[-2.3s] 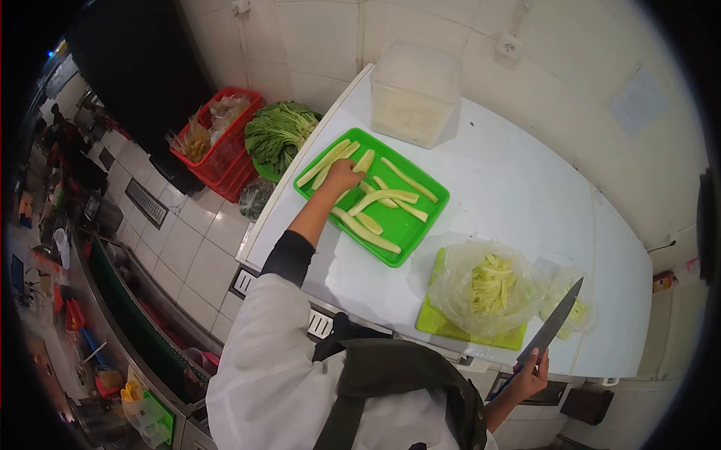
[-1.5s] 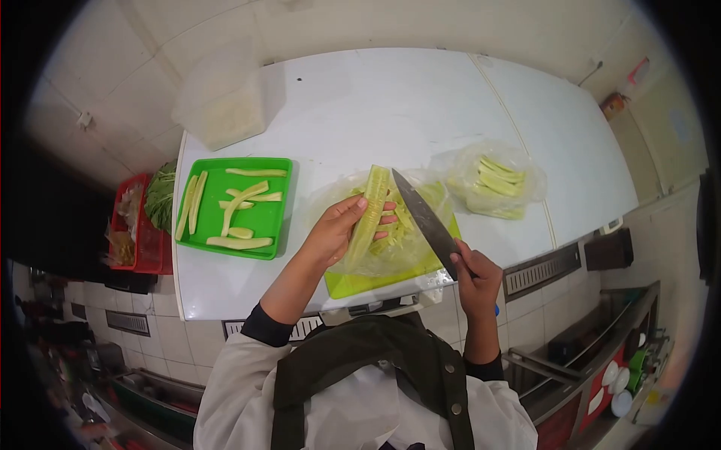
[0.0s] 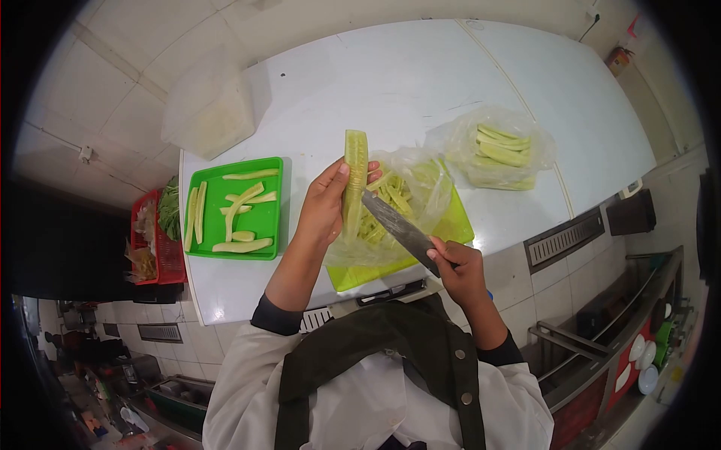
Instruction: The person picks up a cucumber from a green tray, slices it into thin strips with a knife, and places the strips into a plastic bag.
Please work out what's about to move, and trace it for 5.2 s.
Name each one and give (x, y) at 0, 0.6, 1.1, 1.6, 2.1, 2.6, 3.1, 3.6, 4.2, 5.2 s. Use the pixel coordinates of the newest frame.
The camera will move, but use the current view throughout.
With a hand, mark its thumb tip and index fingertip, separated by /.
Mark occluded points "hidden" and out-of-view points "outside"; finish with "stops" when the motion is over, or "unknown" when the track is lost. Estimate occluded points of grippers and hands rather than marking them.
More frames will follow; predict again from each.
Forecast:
large knife with blue handle: (411, 238) (415, 228) (410, 235) (399, 243) (424, 232) (418, 238) (417, 245) (421, 246) (420, 251) (414, 254)
peeled cucumber half: (355, 183) (360, 172) (351, 158) (338, 150) (347, 165) (344, 169) (329, 165) (329, 167) (326, 169) (354, 197)
left hand: (343, 162)/(363, 155) (346, 175)/(369, 166) (340, 163)/(364, 152) (329, 155)/(351, 137) (352, 180)/(352, 161) (353, 189)/(349, 166) (339, 181)/(331, 158) (342, 184)/(333, 159) (335, 183)/(330, 163) (357, 203)/(357, 190)
right hand: (432, 252)/(432, 240) (434, 245)/(435, 230) (430, 251)/(428, 236) (418, 258)/(416, 244) (440, 255)/(443, 242) (438, 256)/(437, 247) (435, 262)/(434, 256) (439, 263)/(439, 254) (438, 268)/(434, 260) (428, 269)/(426, 261)

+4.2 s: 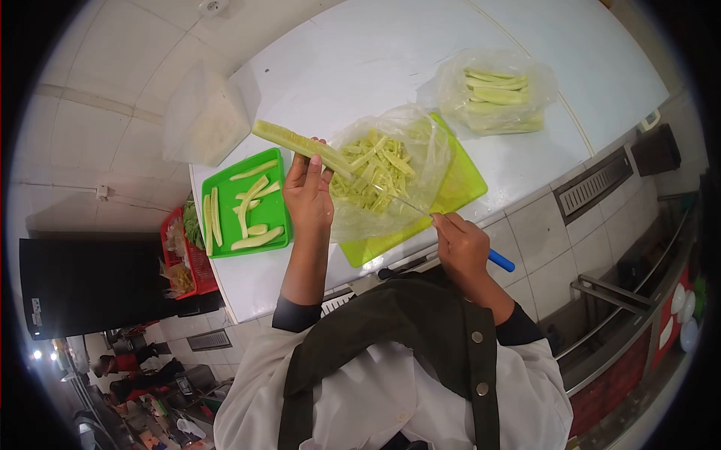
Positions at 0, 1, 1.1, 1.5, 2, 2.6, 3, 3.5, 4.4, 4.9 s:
large knife with blue handle: (421, 211) (418, 216) (419, 216) (423, 217) (415, 214) (405, 217) (403, 220) (399, 217) (400, 195) (401, 198)
peeled cucumber half: (304, 146) (344, 168) (346, 170) (344, 168) (341, 168) (341, 163) (336, 156) (335, 147) (322, 156) (342, 169)
left hand: (315, 158)/(308, 139) (347, 174)/(347, 161) (348, 174)/(349, 164) (344, 174)/(350, 161) (332, 172)/(346, 161) (331, 168)/(347, 153) (328, 161)/(344, 149) (332, 158)/(344, 141) (310, 159)/(316, 141) (327, 161)/(326, 141)
right hand: (444, 227)/(438, 219) (436, 229)/(431, 222) (437, 228)/(434, 220) (441, 232)/(440, 223) (435, 231)/(434, 220) (427, 234)/(426, 223) (421, 234)/(421, 226) (414, 232)/(416, 229) (424, 215)/(424, 205) (423, 219)/(423, 206)

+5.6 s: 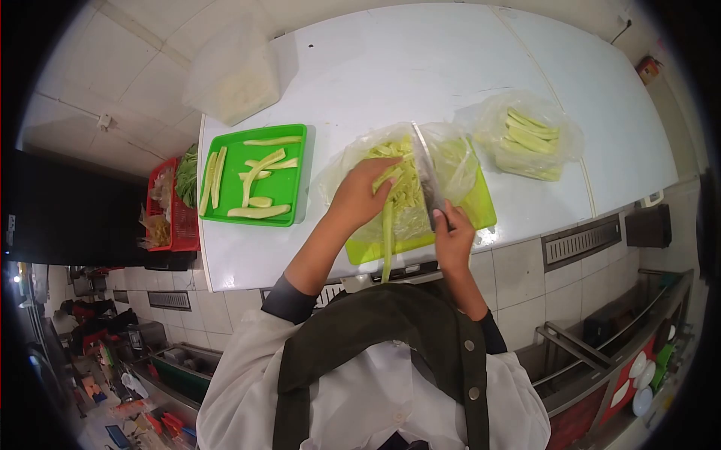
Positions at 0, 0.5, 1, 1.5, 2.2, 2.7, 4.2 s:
large knife with blue handle: (431, 189) (464, 201) (465, 208) (417, 216) (407, 211) (408, 213) (408, 204)
peeled cucumber half: (389, 223) (389, 245) (361, 231) (364, 205) (354, 183) (351, 172) (353, 191)
left hand: (387, 181)/(392, 161) (399, 229)/(383, 221) (352, 207)/(353, 192) (337, 169)/(367, 159) (339, 161)/(348, 140) (338, 157)/(342, 134) (320, 151)/(361, 138)
right hand: (438, 212)/(443, 201) (466, 226)/(470, 216) (469, 238)/(472, 224) (445, 247)/(443, 231) (444, 244)/(437, 226) (437, 242)/(432, 228) (436, 228)/(436, 213)

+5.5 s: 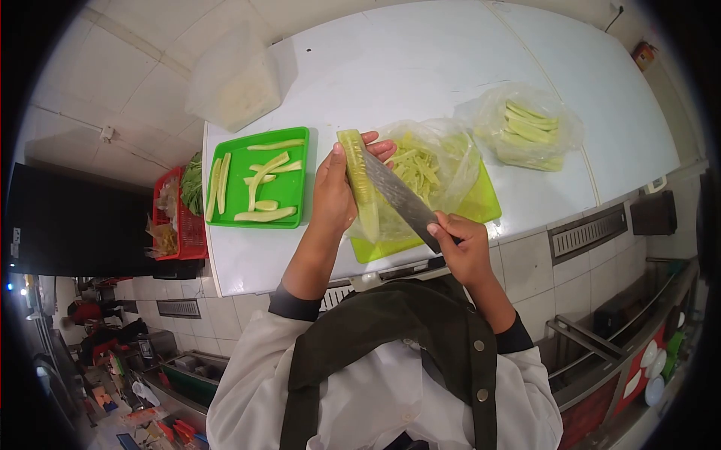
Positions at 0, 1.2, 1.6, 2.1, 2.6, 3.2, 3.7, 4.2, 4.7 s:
large knife with blue handle: (411, 209) (429, 217) (444, 209) (432, 212) (431, 206) (430, 210) (422, 205) (457, 177) (524, 186)
peeled cucumber half: (362, 184) (367, 207) (380, 190) (386, 175) (384, 169) (388, 172) (392, 169) (361, 168) (424, 116)
left hand: (335, 141)/(372, 135) (361, 161)/(381, 164) (354, 146)/(378, 139) (356, 136)/(378, 124) (354, 131)/(377, 117) (358, 132)/(383, 119) (364, 131)/(388, 117) (326, 137)/(344, 121) (401, 80)/(396, 65)
right hand: (432, 225)/(433, 216) (437, 228)/(431, 235) (454, 229)/(455, 216) (454, 233)/(454, 224) (454, 229)/(454, 217) (448, 231)/(448, 223) (438, 226)/(436, 216) (471, 206)/(474, 192) (529, 214)/(534, 205)

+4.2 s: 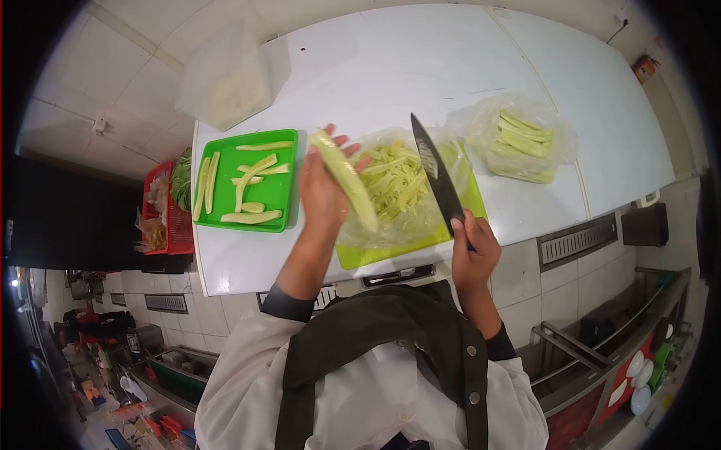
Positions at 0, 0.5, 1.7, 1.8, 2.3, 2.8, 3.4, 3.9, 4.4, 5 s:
large knife with blue handle: (444, 191) (513, 201) (534, 209) (519, 201) (482, 203) (492, 210) (474, 214) (436, 197) (428, 194) (420, 208)
peeled cucumber half: (346, 178) (413, 128) hidden hidden hidden hidden hidden hidden hidden hidden
peeled cucumber half: (211, 181) (211, 181) (211, 181) (211, 181) (216, 170) (229, 160) (275, 129) (360, 177) (358, 183) (357, 178)
left hand: (311, 145)/(331, 128) (390, 90)/(386, 74) (276, 168)/(269, 154) (228, 193)/(220, 184) (219, 194)/(205, 194) (235, 174)/(225, 170) (253, 123)/(285, 117) (341, 146)/(377, 145) (343, 156)/(376, 156) (342, 151)/(367, 148)
right hand: (456, 220)/(460, 207) (516, 230)/(521, 221) (536, 229)/(540, 221) (520, 224)/(524, 215) (480, 232)/(488, 223) (491, 237)/(494, 230) (479, 237)/(484, 230) (453, 227)/(457, 208) (451, 220)/(452, 203) (441, 230)/(441, 215)

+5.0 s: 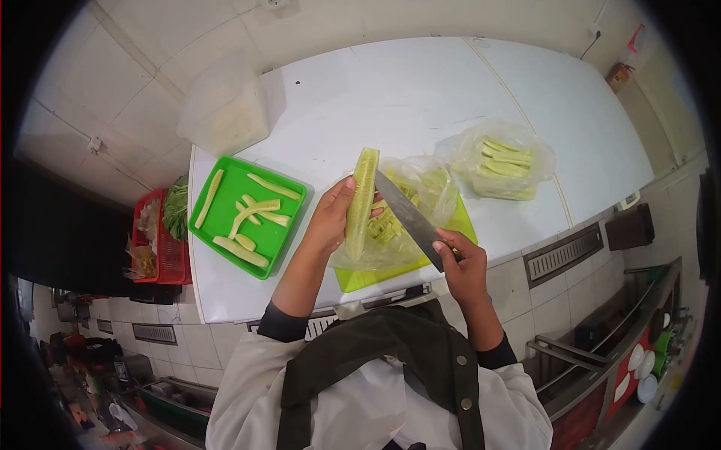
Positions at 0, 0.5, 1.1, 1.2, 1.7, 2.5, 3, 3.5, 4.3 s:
large knife with blue handle: (418, 227) (413, 239) (408, 239) (406, 237) (399, 244) (398, 250) (396, 255) (424, 245) (414, 240)
peeled cucumber half: (360, 202) (357, 196) (360, 182) (356, 180) (344, 170) (337, 165) stops
left hand: (348, 178)/(369, 176) (345, 168)/(369, 166) (344, 174)/(375, 174) (341, 175)/(370, 172) (326, 167)/(358, 159) (317, 168)/(347, 151) (326, 169)/(344, 151) (341, 180)/(339, 160) (345, 188)/(339, 164)
right hand: (439, 245)/(437, 232) (434, 253)/(433, 241) (429, 252)/(427, 241) (426, 252)/(426, 239) (421, 260)/(420, 249) (418, 261)/(416, 250) (410, 267)/(402, 263) (442, 262)/(442, 252) (435, 256)/(431, 247)

